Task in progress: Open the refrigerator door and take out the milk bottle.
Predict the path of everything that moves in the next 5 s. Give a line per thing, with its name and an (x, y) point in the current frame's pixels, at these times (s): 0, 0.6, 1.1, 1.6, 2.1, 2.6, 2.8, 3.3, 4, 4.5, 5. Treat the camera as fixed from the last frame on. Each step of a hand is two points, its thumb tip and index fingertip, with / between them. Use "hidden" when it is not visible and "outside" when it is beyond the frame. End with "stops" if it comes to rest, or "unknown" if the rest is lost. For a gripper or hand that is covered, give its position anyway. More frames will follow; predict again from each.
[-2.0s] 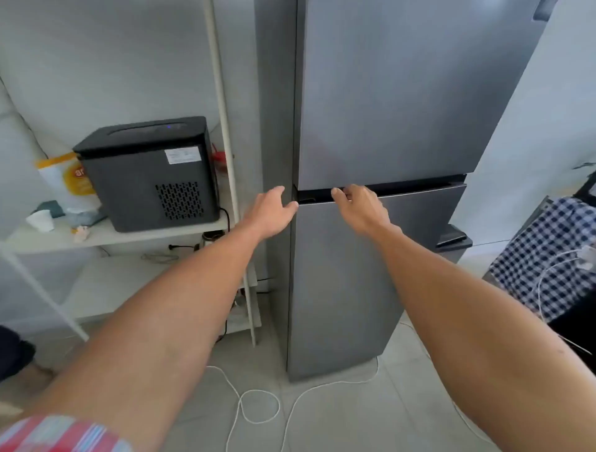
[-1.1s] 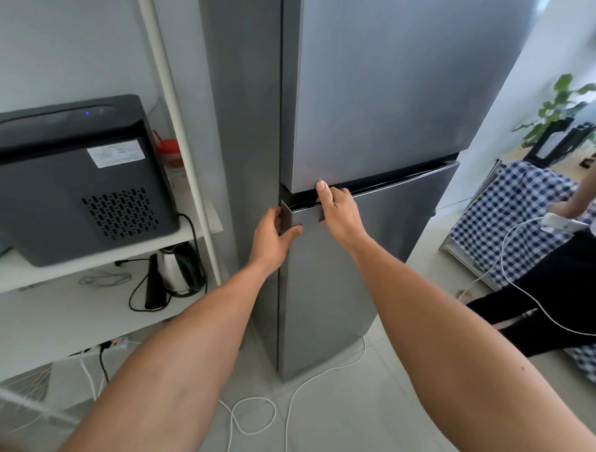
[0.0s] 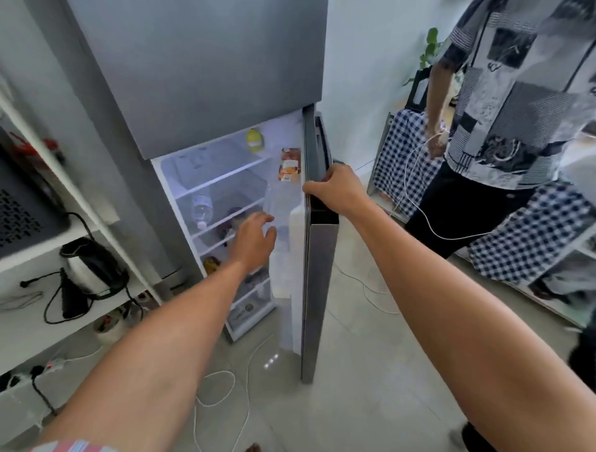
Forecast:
grey lower refrigerator door: (312, 256) (345, 223) (351, 209) (350, 196) (360, 208) (363, 245) (341, 256) (216, 284) (165, 221) (170, 204) outside
white plastic milk bottle: (282, 266) (282, 266) (282, 266) (363, 249) (342, 248) (306, 249) (275, 248) (190, 244) (138, 225) (139, 221) (159, 209)
blue bottle cap: hidden (371, 222) (371, 222) (353, 222) (327, 213) (308, 201) (273, 197) (168, 194) (95, 168) (97, 162) (112, 145)
left hand: (272, 229)/(270, 221) (358, 223)/(360, 215) (364, 238)/(354, 251) (356, 239)/(365, 245) (318, 228)/(333, 238) (284, 213)/(294, 225) (250, 208)/(259, 218) (152, 203)/(170, 219) (82, 187)/(104, 209) (86, 184)/(101, 203) (102, 167)/(111, 188)
right hand: (304, 186)/(321, 187) (423, 179)/(427, 171) (433, 165)/(440, 172) (433, 163)/(442, 173) (433, 167)/(438, 171) (408, 190)/(409, 185) (381, 195)/(388, 188) (264, 184)/(291, 179) (200, 180)/(208, 167) (203, 187)/(199, 161) (183, 213)/(170, 227)

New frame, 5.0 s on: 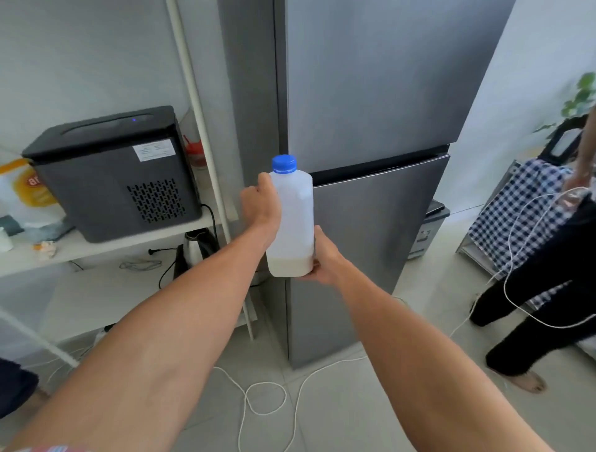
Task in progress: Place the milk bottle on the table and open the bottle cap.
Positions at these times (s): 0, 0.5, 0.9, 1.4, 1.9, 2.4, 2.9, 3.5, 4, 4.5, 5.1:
white plastic milk bottle: (291, 222) (370, 250) (514, 339) hidden hidden hidden hidden hidden hidden hidden hidden
blue bottle cap: (284, 163) (383, 188) (563, 260) hidden hidden hidden hidden hidden hidden hidden hidden
left hand: (267, 179)/(268, 198) (357, 200)/(353, 221) (517, 266)/(509, 295) unknown
right hand: (310, 230)/(294, 239) (396, 265)/(374, 270) (553, 368)/(503, 362) unknown

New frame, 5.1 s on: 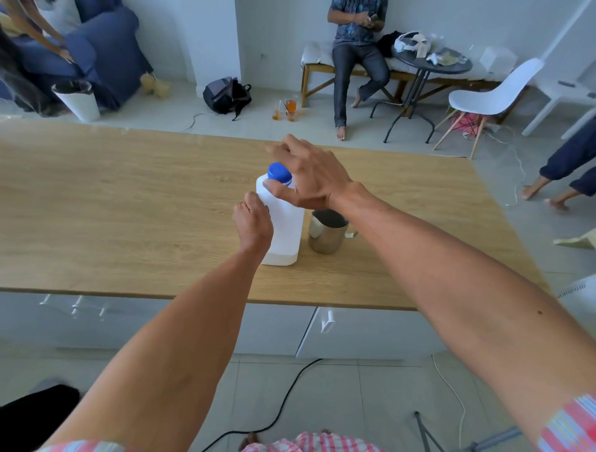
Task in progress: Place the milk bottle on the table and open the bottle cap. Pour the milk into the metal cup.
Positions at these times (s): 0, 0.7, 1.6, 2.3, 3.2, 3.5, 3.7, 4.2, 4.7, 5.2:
white plastic milk bottle: (282, 220) (283, 220) (283, 218) (283, 218) (271, 235) (272, 238) (272, 238) (269, 234) stops
blue bottle cap: (279, 172) (321, 163) (323, 272) stops
left hand: (252, 203)/(260, 212) (254, 203)/(259, 214) (256, 202)/(270, 219) (255, 200)/(256, 213) (289, 186)/(277, 202) (297, 192)/(283, 210) (301, 195)/(287, 212) (303, 197)/(289, 212) (306, 195)/(291, 209) (309, 195)/(293, 205)
right hand: (270, 178)/(273, 154) (312, 170)/(318, 167) (311, 280)/(326, 265) (356, 226)/(351, 229) (339, 237)/(332, 241) (340, 237)/(332, 241) stops

